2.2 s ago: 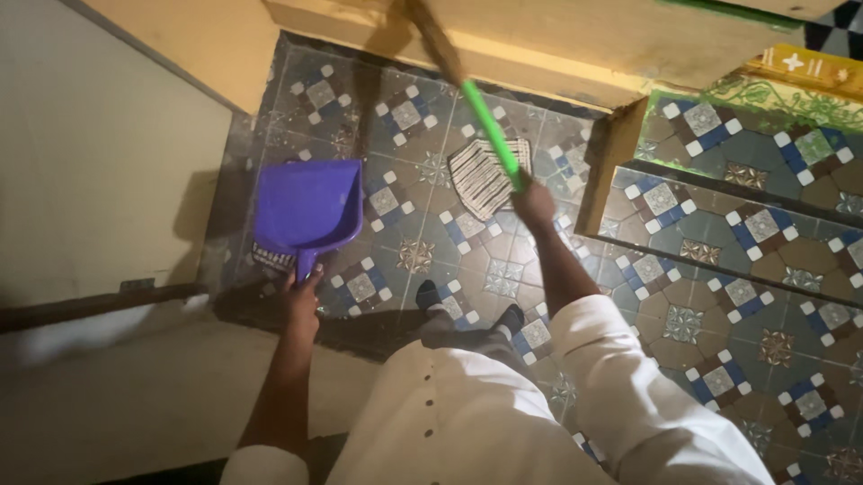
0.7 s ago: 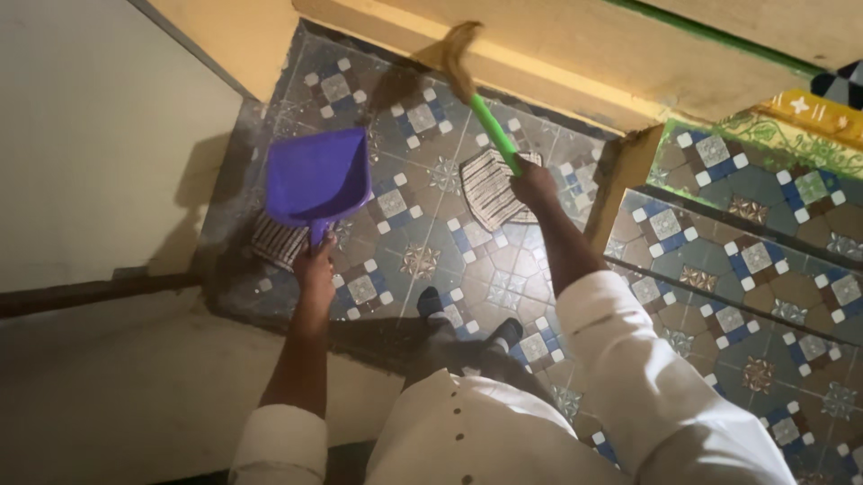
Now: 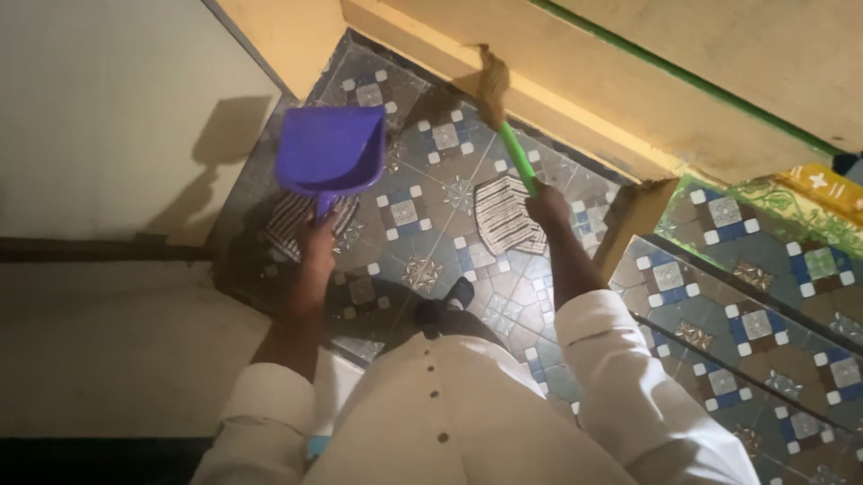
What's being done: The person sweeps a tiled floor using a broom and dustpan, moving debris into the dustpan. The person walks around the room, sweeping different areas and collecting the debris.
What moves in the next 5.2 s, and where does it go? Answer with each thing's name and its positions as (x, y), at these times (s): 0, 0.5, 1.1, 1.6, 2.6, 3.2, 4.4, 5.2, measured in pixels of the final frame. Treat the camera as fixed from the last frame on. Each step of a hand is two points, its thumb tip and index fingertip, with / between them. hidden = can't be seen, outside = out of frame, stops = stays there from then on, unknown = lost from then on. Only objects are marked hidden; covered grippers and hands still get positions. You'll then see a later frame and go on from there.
purple plastic dustpan: (330, 152) (315, 123) (278, 107) (257, 101) (245, 84) (251, 69) (248, 60) (292, 48)
grass broom with green handle: (504, 128) (504, 118) (477, 74) (455, 26) (436, 55) (385, 0) (394, 38) (546, 121)
left hand: (339, 213)/(333, 215) (324, 185)/(318, 185) (288, 171)/(284, 175) (264, 163)/(262, 163) (250, 143)/(244, 133) (259, 134)/(249, 132) (243, 107)/(247, 108) (282, 101)/(279, 103)
right hand: (529, 200)/(533, 178) (521, 189)/(524, 167) (513, 135)/(509, 125) (508, 116)/(505, 88) (479, 115)/(480, 96) (446, 58)/(437, 41) (443, 113)/(447, 92) (534, 188)/(540, 200)

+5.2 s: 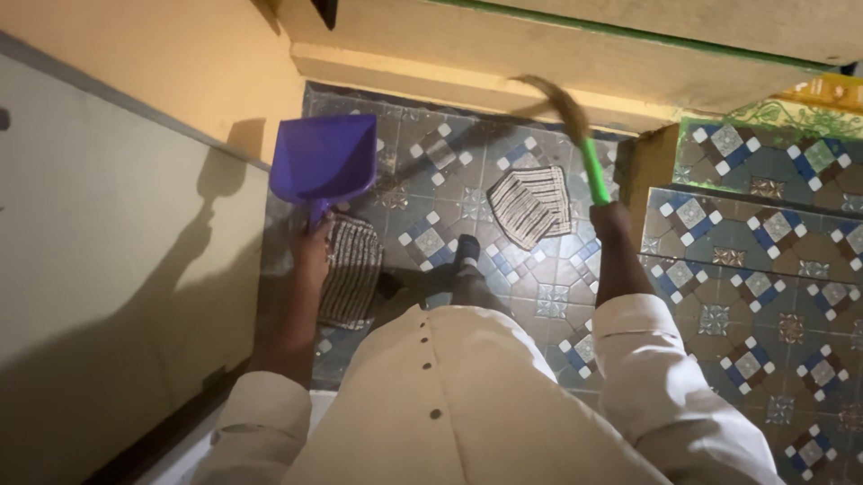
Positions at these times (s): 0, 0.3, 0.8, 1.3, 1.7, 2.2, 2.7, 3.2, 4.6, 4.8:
purple plastic dustpan: (324, 162) (296, 177) (274, 195) (286, 187) (342, 154) (461, 177) (522, 173) (559, 189) (668, 230) (690, 215)
grass broom with green handle: (584, 140) (556, 134) (320, 120) (455, 97) (598, 131) (714, 180) (738, 236) (695, 235) (794, 321) (856, 332)
left hand: (333, 217)/(329, 219) (309, 232)/(304, 226) (290, 249)/(289, 244) (297, 239)/(297, 236) (346, 213)/(343, 213) (454, 232)/(446, 226) (502, 230)/(492, 220) (535, 236)/(528, 231) (644, 275)/(636, 265) (665, 258)/(657, 250)
right hand: (595, 208)/(600, 215) (542, 189)/(551, 188) (391, 163)/(382, 142) (491, 157)/(492, 157) (589, 180)/(584, 188) (673, 235)/(691, 225) (699, 271)/(695, 274) (692, 312)/(703, 316) (781, 372)/(773, 374) (816, 371)/(813, 379)

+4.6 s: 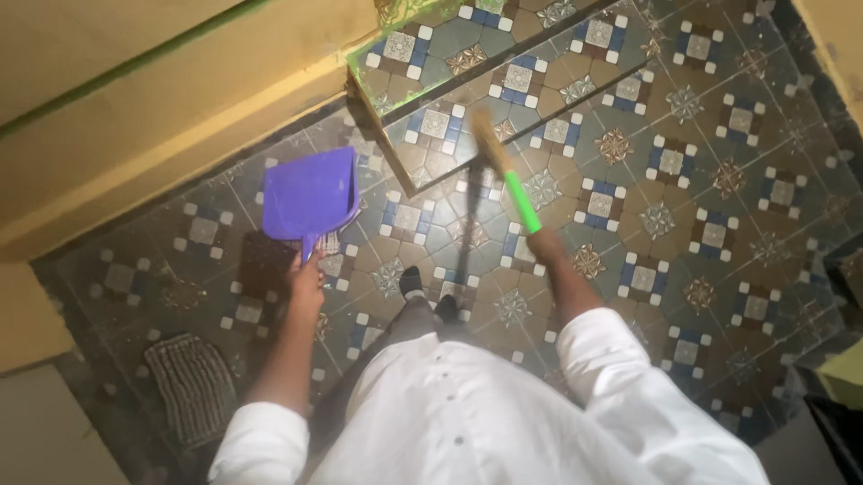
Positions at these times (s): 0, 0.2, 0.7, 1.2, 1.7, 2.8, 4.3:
purple plastic dustpan: (310, 198) (312, 174) (361, 150) (398, 150) (420, 129) (437, 113) (431, 107)
grass broom with green handle: (511, 179) (556, 154) (484, 122) (622, 128) (562, 125) (570, 76) (601, 26)
left hand: (320, 252)/(314, 245) (324, 225)/(318, 221) (370, 202)/(363, 199) (410, 199)/(401, 196) (424, 181)/(417, 178) (449, 163)/(438, 161) (449, 158)/(437, 159)
right hand: (529, 234)/(533, 236) (549, 213)/(560, 219) (521, 194)/(529, 184) (603, 177)/(614, 175) (576, 176)/(575, 182) (596, 149)/(601, 126) (599, 122)/(613, 96)

